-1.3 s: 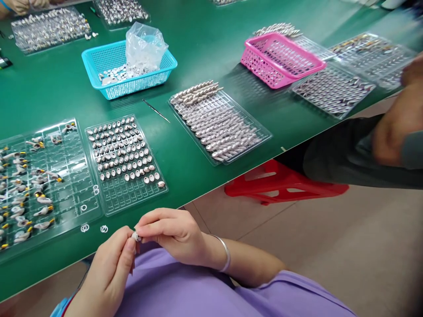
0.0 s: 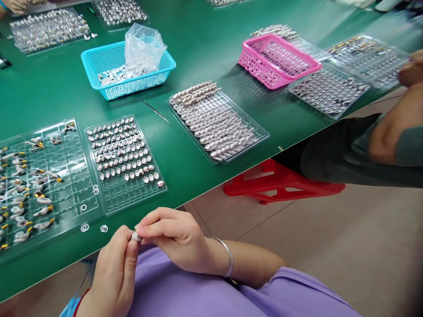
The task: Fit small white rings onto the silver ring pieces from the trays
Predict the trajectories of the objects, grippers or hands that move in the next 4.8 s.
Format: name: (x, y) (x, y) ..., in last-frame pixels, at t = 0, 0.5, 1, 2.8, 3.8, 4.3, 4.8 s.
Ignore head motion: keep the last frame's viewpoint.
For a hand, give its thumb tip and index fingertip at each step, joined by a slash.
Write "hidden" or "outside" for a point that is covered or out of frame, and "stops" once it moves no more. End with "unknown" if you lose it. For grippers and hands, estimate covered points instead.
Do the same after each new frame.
white earbud assembly: (135, 237) (140, 247) (141, 251) (173, 97) hidden hidden hidden
white earbud body with yellow tab: (69, 127) (69, 127) (69, 127) (69, 127) (54, 129) (124, 230) (132, 226)
left hand: (135, 242)/(141, 259) (140, 248)/(141, 274) (145, 248)/(146, 271) (99, 226)/(98, 221) (44, 114)/(61, 123) (124, 222)/(127, 228) (129, 230)/(131, 227)
right hand: (146, 238)/(135, 242) (148, 238)/(143, 252) (146, 236)/(145, 254) (175, 100)/(170, 102) (144, 204)/(143, 206) (118, 245)/(121, 225) (129, 242)/(137, 224)

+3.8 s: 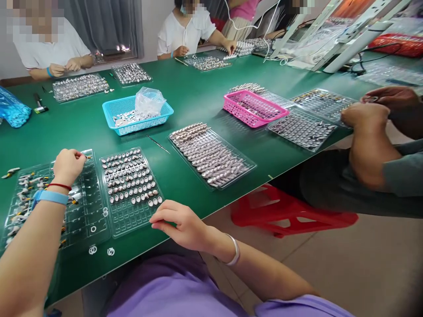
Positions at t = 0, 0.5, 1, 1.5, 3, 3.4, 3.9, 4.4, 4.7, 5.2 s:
white earbud body with yellow tab: (85, 158) (137, 244) (144, 241) (143, 244) (149, 262) (154, 264) (152, 272) (157, 283) (158, 284) (160, 288)
left hand: (81, 147)/(89, 152) (135, 240)/(137, 247) (140, 247)/(141, 247) (134, 254)/(137, 251) (144, 269)/(138, 272) (131, 274)/(143, 276) (144, 274)/(142, 281) (155, 280)/(146, 293) (152, 279)/(148, 293) (138, 282)/(149, 295)
right hand: (153, 224)/(152, 226) (131, 259)/(133, 241) (140, 257)/(147, 242) (148, 247)/(142, 244) (150, 267)/(144, 264) (154, 265)/(151, 269) (150, 278)/(146, 278) (155, 289)/(157, 289) (155, 289)/(159, 290) (153, 293)/(164, 294)

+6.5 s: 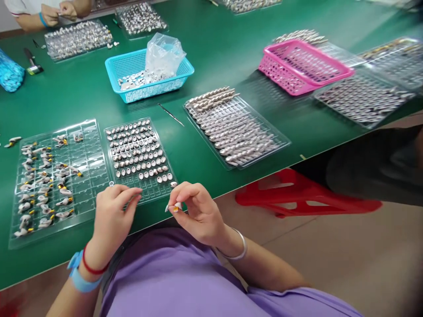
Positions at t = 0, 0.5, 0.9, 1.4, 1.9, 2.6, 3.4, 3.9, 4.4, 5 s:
white earbud body with yellow tab: (174, 207) (184, 196) (172, 202) (164, 211) (163, 214) (161, 213) (162, 214) (152, 218) (147, 206) (151, 210)
small round silver-white cap: (159, 180) (165, 175) (164, 205) (155, 215) (154, 216) (155, 219) (149, 220) (144, 220) (142, 199) (142, 202)
left hand: (137, 194)/(140, 192) (159, 175)/(160, 177) (162, 209)/(162, 205) (156, 220)/(155, 213) (154, 221)/(153, 213) (154, 223)/(154, 219) (156, 224)/(157, 221) (145, 222)/(147, 216) (137, 210)/(139, 199) (149, 212)/(149, 204)
right hand: (172, 208)/(178, 205) (181, 198)/(190, 192) (170, 206)/(175, 194) (162, 216)/(162, 201) (164, 218)/(162, 206) (157, 222)/(156, 206) (151, 228)/(148, 206) (156, 236)/(145, 214) (150, 222)/(150, 206) (145, 220)/(148, 209)

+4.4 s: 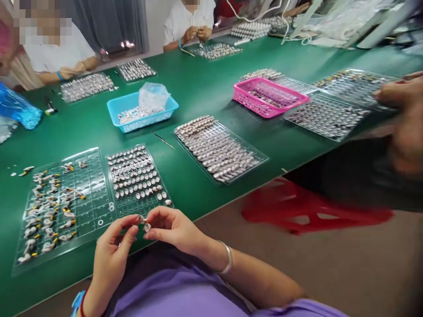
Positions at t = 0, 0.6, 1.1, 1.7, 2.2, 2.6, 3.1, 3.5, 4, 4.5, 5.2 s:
white earbud body with yellow tab: (146, 225) (149, 230) (148, 230) (149, 232) (150, 236) (154, 241) (157, 247) (157, 246) (152, 241) (152, 243) (154, 239)
small round silver-white cap: (141, 219) (141, 222) (141, 225) (145, 228) hidden hidden hidden (148, 241) (148, 241) stops
left hand: (138, 230)/(140, 219) (148, 231)/(148, 224) (144, 242)/(149, 234) (145, 246)/(155, 240) (145, 242)/(144, 242) (147, 241)/(145, 242) (148, 245)/(148, 246) (151, 247)/(148, 236) (150, 249)/(149, 240) (150, 250)/(149, 242) (152, 252)/(152, 242)
right hand: (148, 240)/(149, 226) (144, 240)/(147, 229) (146, 241)/(142, 223) (148, 247)/(144, 234) (146, 245)/(152, 232) (145, 249)/(151, 239) (154, 246)/(154, 244) (154, 238)/(151, 245) (155, 245)/(153, 241) (156, 247)/(153, 243) (155, 246)/(155, 240)

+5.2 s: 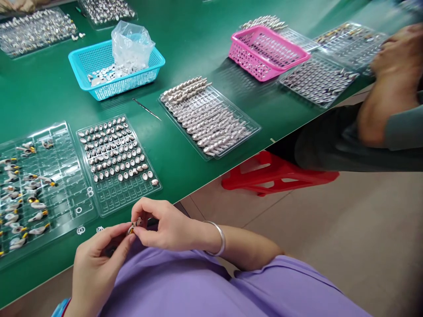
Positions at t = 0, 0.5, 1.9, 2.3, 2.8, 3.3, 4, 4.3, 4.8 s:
white earbud body with yellow tab: (135, 225) (132, 229) (130, 235) (131, 236) (133, 237) (131, 238) stops
small round silver-white cap: (131, 231) (128, 230) (128, 236) (129, 236) (131, 237) (130, 237) stops
left hand: (134, 238)/(133, 227) (131, 237)/(130, 229) (135, 241)/(133, 244) (129, 239)/(133, 260) (131, 237)/(132, 263) (129, 241)/(134, 262) (129, 241)/(133, 262) (129, 240)/(133, 264) (129, 242)/(134, 260)
right hand: (137, 233)/(136, 227) (139, 230)/(133, 232) (136, 240)/(131, 241) (139, 239)/(133, 242) (139, 240)/(133, 243) (138, 241)/(131, 244) (137, 241)/(130, 244) (137, 242)/(128, 245) (137, 242)/(129, 248)

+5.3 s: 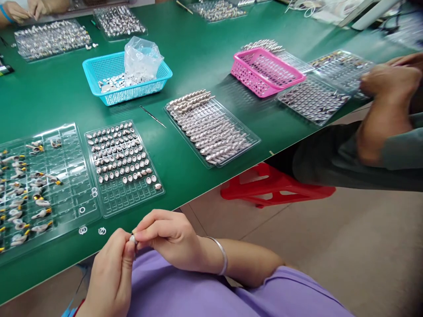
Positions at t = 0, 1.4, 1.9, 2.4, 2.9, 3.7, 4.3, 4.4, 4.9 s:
white earbud body with yellow tab: (133, 240) (131, 243) (132, 244) (138, 258) (146, 280) (140, 258) (134, 251) (134, 251) (136, 267)
small round silver-white cap: (132, 239) (130, 241) (131, 241) (137, 253) (146, 274) (140, 252) (133, 245) (132, 245) (135, 260)
left hand: (134, 242)/(139, 261) (133, 244)/(136, 267) (132, 246)/(134, 271) (141, 253)/(140, 284) unknown
right hand: (140, 240)/(136, 247) (134, 243)/(135, 247) (135, 245)/(135, 250) (139, 254)/(142, 257) (146, 286)/(149, 274) (137, 268)/(144, 250) (136, 251)/(135, 250) (135, 252)/(134, 252) (140, 260)/(141, 263)

